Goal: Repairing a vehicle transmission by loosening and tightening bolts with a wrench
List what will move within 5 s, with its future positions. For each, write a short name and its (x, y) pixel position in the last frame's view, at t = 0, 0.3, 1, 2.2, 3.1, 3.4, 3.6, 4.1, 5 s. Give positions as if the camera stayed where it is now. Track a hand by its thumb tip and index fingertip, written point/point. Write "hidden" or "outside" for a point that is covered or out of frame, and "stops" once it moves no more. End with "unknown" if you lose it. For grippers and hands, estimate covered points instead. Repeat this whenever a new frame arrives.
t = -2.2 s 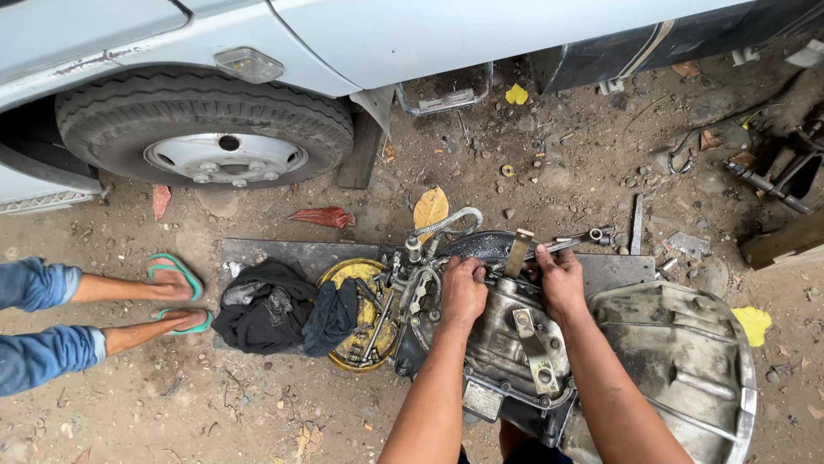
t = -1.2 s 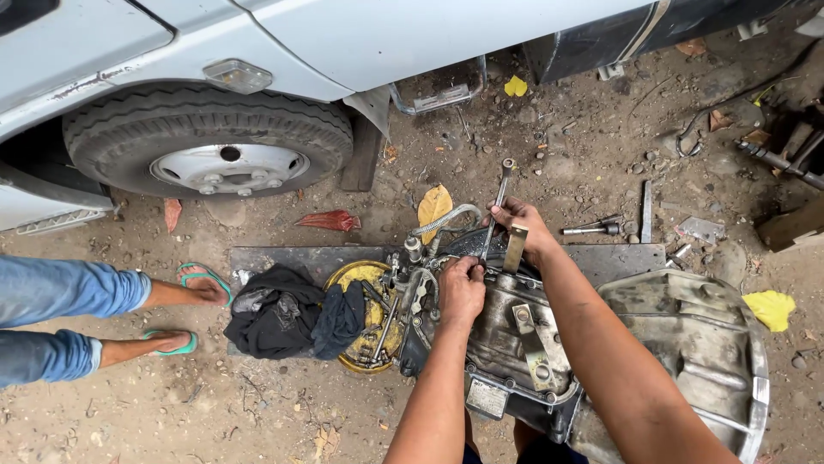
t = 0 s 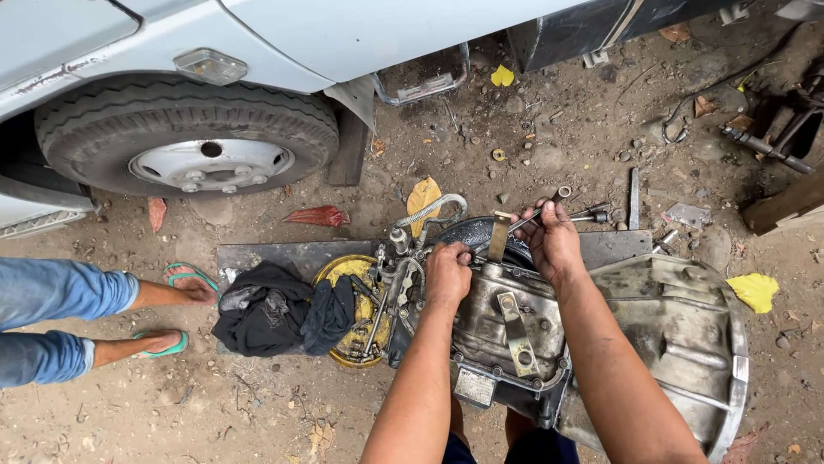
L-shaped metal socket wrench: (525, 220) (532, 231) (489, 200) (517, 206) (529, 215) (532, 205) (534, 206) (499, 198) (509, 203)
right hand: (553, 203)/(543, 204) (564, 223)/(554, 220) (501, 163)/(492, 164) (561, 159)/(542, 188) (591, 181)/(562, 201) (563, 174)/(572, 161) (520, 220)/(528, 218) (489, 222)/(504, 199) (500, 223)/(511, 204)

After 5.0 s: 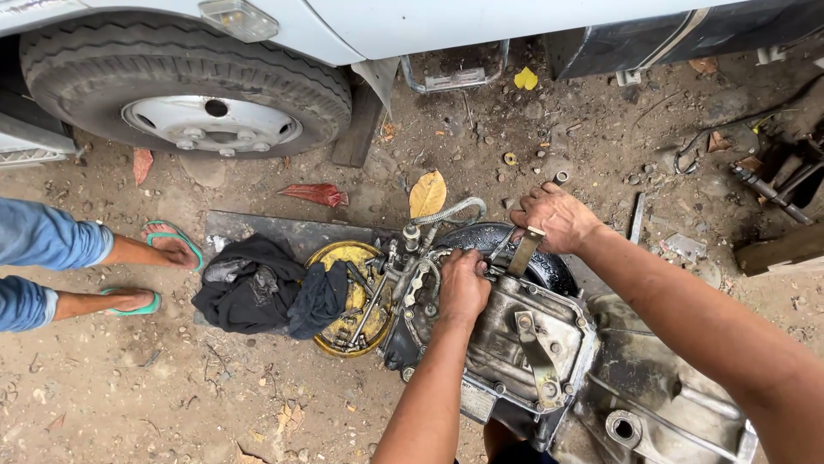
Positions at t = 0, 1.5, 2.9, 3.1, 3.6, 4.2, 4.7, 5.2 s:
L-shaped metal socket wrench: (525, 219) (572, 452) outside (490, 419) (498, 432) (496, 434) (478, 450) (522, 439)
left hand: (480, 270)/(484, 269) (425, 352)/(426, 343) (457, 417)/(483, 392) (443, 388)/(458, 369) (447, 363)/(462, 346) (441, 360)/(462, 340) (484, 370)/(505, 332) (500, 335)/(512, 307)
right hand: (513, 238)/(527, 220) outside (497, 407)/(494, 396) (501, 402)/(511, 382) (500, 410)/(510, 386) (500, 418)/(520, 394) (478, 422)/(502, 400) (504, 412)/(503, 386)

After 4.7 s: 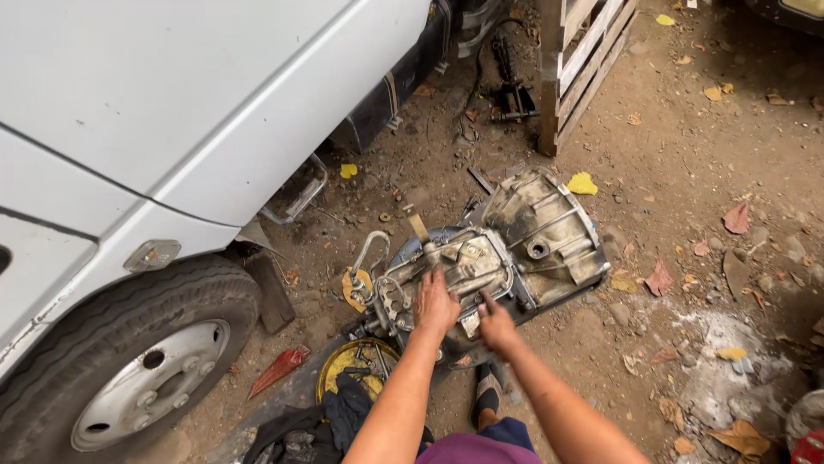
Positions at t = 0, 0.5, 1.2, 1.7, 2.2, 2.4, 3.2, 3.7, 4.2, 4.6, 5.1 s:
L-shaped metal socket wrench: (493, 327) (509, 305) (505, 301) (503, 312) (511, 303) (503, 310) (517, 299) (496, 317) (508, 306) (498, 311) (504, 304)
left hand: (452, 293)/(440, 267) (439, 271)/(429, 255) (423, 255)/(416, 253) (427, 254)/(419, 251) stops
right hand: (474, 312)/(475, 295) (486, 303)/(474, 296) (492, 302)/(476, 294) (487, 303)/(489, 289) (484, 301)/(479, 298) (478, 305)/(476, 297) (484, 301)/(473, 297) stops

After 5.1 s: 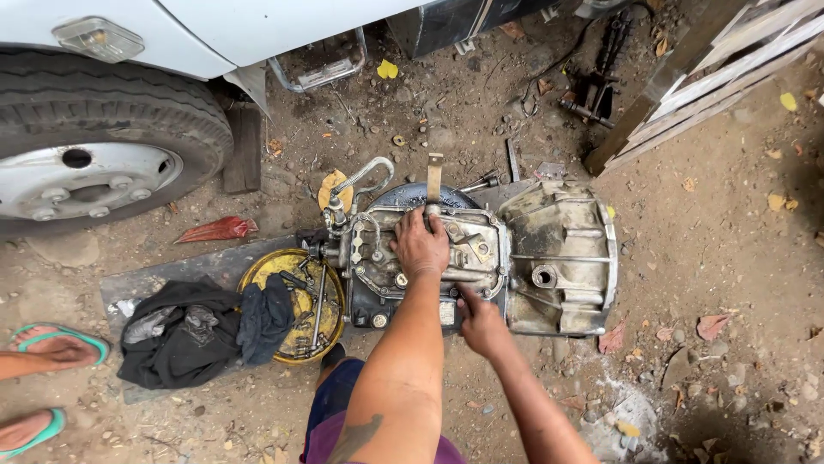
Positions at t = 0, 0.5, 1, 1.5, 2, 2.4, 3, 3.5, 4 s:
L-shaped metal socket wrench: (471, 316) (485, 314) (471, 317) (464, 318) (450, 334) (536, 337) (523, 317) (472, 312) (489, 304)
right hand: (457, 304)/(450, 285) (466, 303)/(459, 293) (459, 297)/(461, 283) (455, 298)/(459, 283) (454, 305)/(462, 286) (515, 296)/(510, 274) (465, 296)/(459, 287) (458, 297)/(454, 282) (460, 293)/(460, 290)

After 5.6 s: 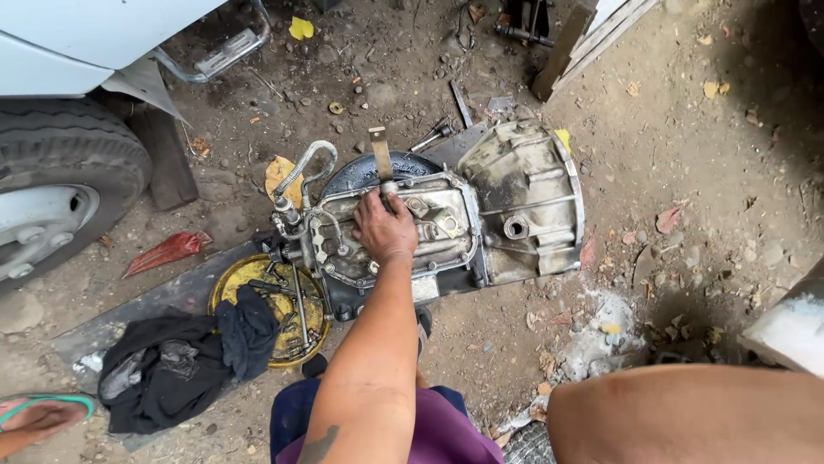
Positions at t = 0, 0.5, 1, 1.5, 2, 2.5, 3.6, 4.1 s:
L-shaped metal socket wrench: hidden hidden (466, 268) (455, 308) (466, 274) (471, 321) (371, 348) (366, 356)
left hand: (392, 197)/(382, 192) (395, 200)/(384, 193) (395, 199)/(385, 194) (395, 199)/(384, 192) (396, 198)/(386, 192) (392, 198)/(382, 193) (294, 328)/(288, 323) (265, 380)/(271, 377)

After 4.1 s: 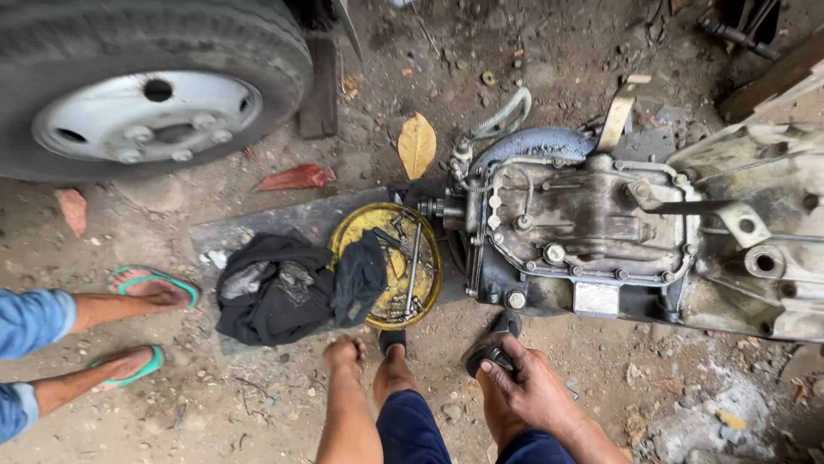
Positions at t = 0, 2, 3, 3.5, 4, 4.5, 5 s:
L-shaped metal socket wrench: (505, 362) hidden hidden hidden hidden outside (748, 334)
left hand: (346, 337)/(354, 337) outside outside outside outside outside (812, 455)/(806, 455)
right hand: (486, 367)/(486, 348) outside outside outside unknown

